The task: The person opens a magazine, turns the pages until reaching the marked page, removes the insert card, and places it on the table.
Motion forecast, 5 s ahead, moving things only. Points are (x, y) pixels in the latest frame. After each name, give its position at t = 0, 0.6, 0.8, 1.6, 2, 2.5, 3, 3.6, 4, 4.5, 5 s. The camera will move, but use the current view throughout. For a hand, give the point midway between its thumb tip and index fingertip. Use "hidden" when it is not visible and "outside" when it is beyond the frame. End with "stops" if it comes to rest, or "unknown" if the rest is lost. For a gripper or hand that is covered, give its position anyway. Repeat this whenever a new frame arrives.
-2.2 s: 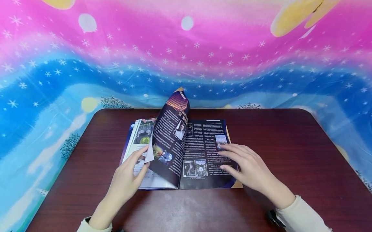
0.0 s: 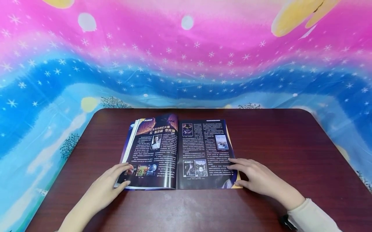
left hand: (132, 175) (137, 178) (137, 178) (137, 177) (137, 175) (152, 166) (177, 163) (198, 157) (197, 155) (187, 155) (166, 152)
right hand: (234, 177) (233, 175) (232, 173) (229, 163) (226, 158) (220, 154) (211, 152) (202, 148) (200, 150) (203, 149) (212, 156)

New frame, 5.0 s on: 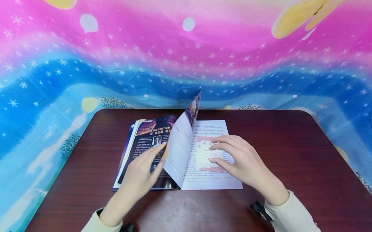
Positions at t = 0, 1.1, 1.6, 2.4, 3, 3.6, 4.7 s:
left hand: (166, 153) (130, 162) (127, 167) (125, 175) (148, 168) (155, 169) (151, 170)
right hand: (213, 156) (232, 176) (234, 177) (234, 177) (226, 166) (211, 150) (209, 144)

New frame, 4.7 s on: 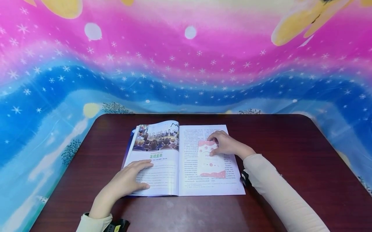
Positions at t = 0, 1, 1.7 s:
pink and white insert card: (212, 159) (240, 152) (258, 156)
right hand: (210, 148) (241, 133) (256, 139)

